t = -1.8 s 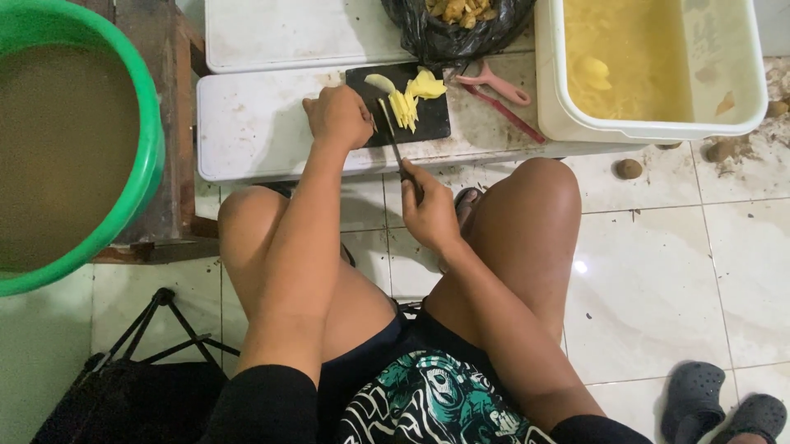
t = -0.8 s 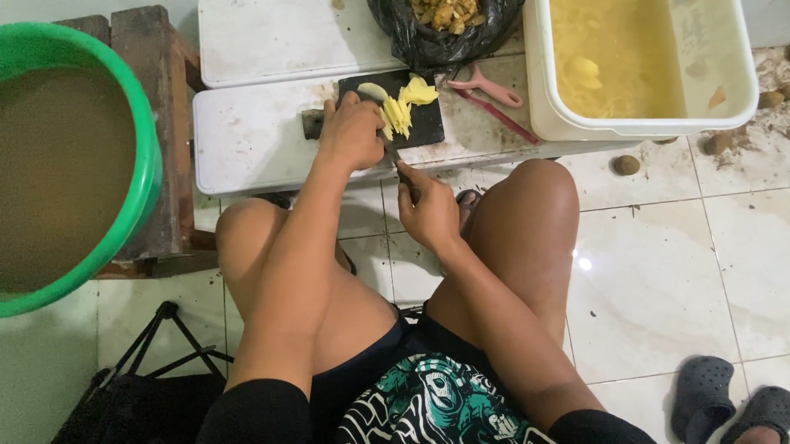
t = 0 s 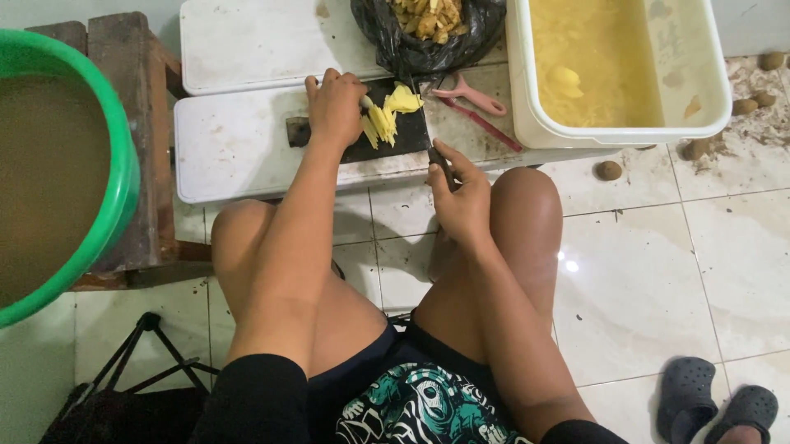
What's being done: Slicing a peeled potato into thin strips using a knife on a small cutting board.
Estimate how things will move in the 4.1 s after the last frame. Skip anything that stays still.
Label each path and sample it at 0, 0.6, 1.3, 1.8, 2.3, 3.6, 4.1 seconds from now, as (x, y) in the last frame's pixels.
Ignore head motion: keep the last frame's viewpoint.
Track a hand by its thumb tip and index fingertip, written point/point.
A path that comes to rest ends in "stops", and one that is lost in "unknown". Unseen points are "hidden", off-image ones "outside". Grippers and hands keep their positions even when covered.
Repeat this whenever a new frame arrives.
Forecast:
dark-handled kitchen knife: (430, 139) (423, 141) (369, 160) (366, 163) (363, 165) (374, 162) (362, 165)
thin potato slice: (365, 101) (358, 118) (350, 137) stops
left hand: (353, 116)/(365, 103) (347, 115)/(355, 105) (344, 135)/(338, 132) (339, 134)/(341, 130) (333, 134)/(329, 145) (334, 138)/(342, 142) (333, 143)/(334, 150)
right hand: (436, 167)/(433, 143) (429, 168)/(427, 143) (384, 188)/(379, 169) (381, 191)/(377, 171) (373, 193)/(370, 171) (384, 189)/(381, 168) (372, 192)/(368, 169)

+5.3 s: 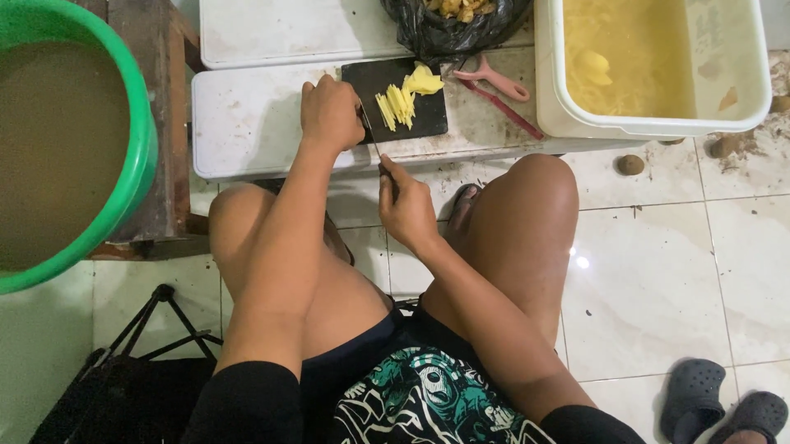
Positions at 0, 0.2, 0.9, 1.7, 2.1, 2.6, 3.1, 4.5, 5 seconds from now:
dark-handled kitchen knife: (377, 148) (376, 148) (377, 151) (374, 150) (375, 148) (375, 145) (381, 147) (404, 151) (392, 147)
left hand: (350, 122)/(349, 127) (351, 122)/(350, 129) (348, 120)/(350, 128) (351, 116)/(352, 122) (352, 115)/(354, 124) (350, 116)/(354, 123) (351, 117)/(354, 119) (357, 107)/(362, 112) (352, 91)/(353, 81)
right hand: (385, 180)/(384, 157) (385, 180)/(383, 157) (386, 185)/(386, 162) (386, 184)/(382, 164) (387, 184)/(382, 162) (386, 181)/(382, 159) (394, 185)/(390, 162) (419, 187)/(414, 169) (409, 182)/(403, 163)

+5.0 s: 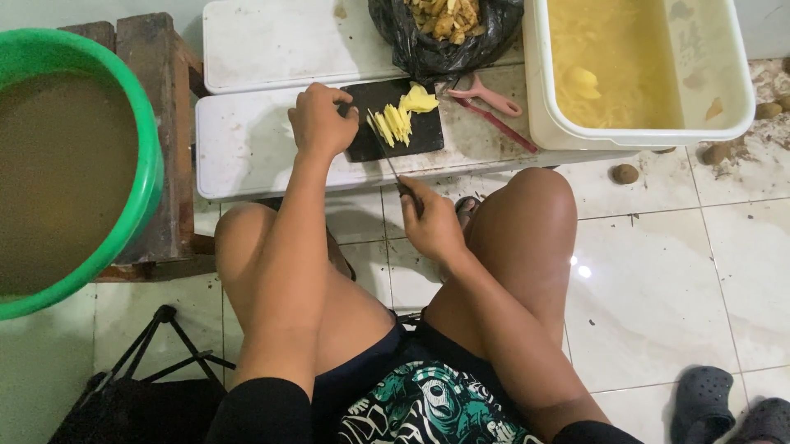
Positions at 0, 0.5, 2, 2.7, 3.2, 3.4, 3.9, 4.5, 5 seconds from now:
dark-handled kitchen knife: (390, 164) (475, 132) (391, 159) (382, 163) stops
left hand: (350, 112)/(351, 102) (406, 112)/(405, 102) (347, 127)/(353, 121) (355, 132)/(354, 126) (354, 136)/(357, 134) stops
right hand: (408, 198)/(402, 179) (484, 155)/(483, 129) (401, 187)/(400, 168) (391, 192)/(389, 172) (388, 199)/(385, 172) (389, 199)/(387, 172) (389, 201)/(386, 174) (390, 198)/(384, 174) (395, 205)/(389, 178)

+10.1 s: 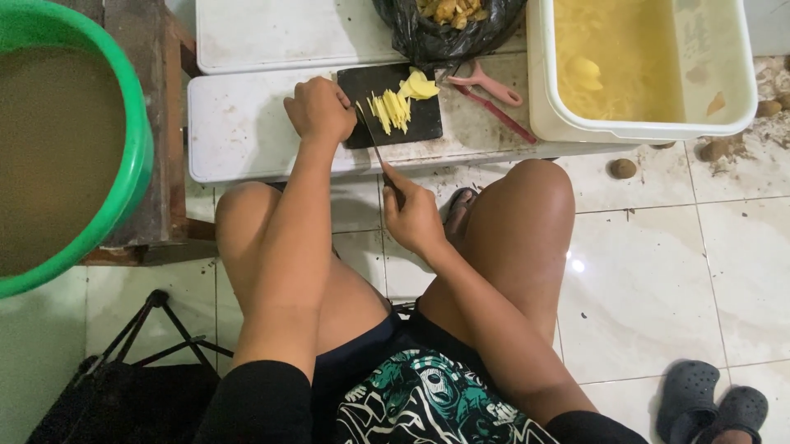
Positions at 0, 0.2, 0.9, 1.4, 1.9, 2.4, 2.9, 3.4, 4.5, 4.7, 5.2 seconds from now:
dark-handled kitchen knife: (378, 153) (386, 159) (392, 152) (393, 155) (427, 149) (467, 123) (459, 128) (367, 156) (379, 148) (393, 145) (383, 145)
thin potato slice: hidden hidden hidden hidden hidden (421, 78) (394, 59) (328, 75) (353, 115) (354, 118) (362, 116)
left hand: (347, 107)/(349, 114) (347, 106)/(349, 108) (360, 115)/(365, 119) (361, 109)/(367, 117) (361, 83)/(370, 88) (425, 103)/(422, 85) (391, 72)/(395, 78) (326, 84)/(323, 84) (340, 118)/(341, 112) (341, 118)/(338, 107) (349, 117)/(351, 110)
right hand: (389, 190)/(386, 162) (401, 198)/(396, 169) (409, 196)/(398, 172) (406, 196)/(396, 173) (437, 178)/(429, 150) (475, 152)/(476, 122) (467, 154)/(465, 124) (382, 186)/(373, 161) (392, 178)/(386, 153) (403, 175)/(399, 150) (395, 179)/(391, 151)

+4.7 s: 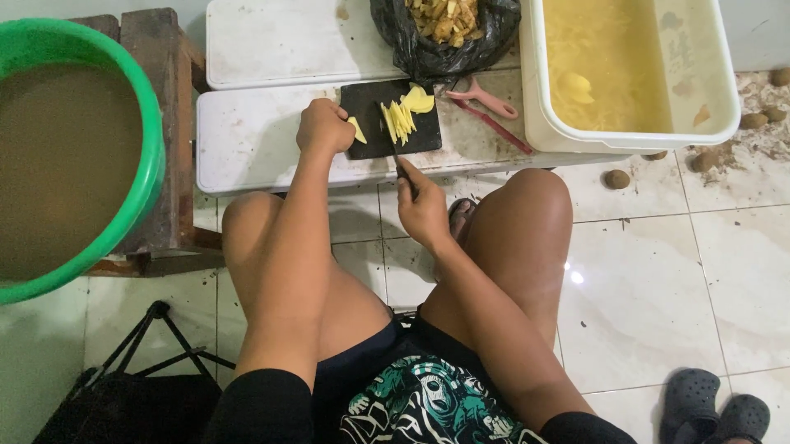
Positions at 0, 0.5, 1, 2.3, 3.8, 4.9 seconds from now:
dark-handled kitchen knife: (395, 154) (385, 155) (386, 158) (384, 157) (378, 158) (383, 167)
left hand: (344, 130)/(342, 119) (353, 128)/(355, 122) (355, 134)/(360, 134) stops
right hand: (405, 183)/(401, 160) (397, 187)/(393, 161) (398, 190)/(391, 165) (396, 191)/(391, 165) (388, 192)/(382, 166) (395, 205)/(389, 181)

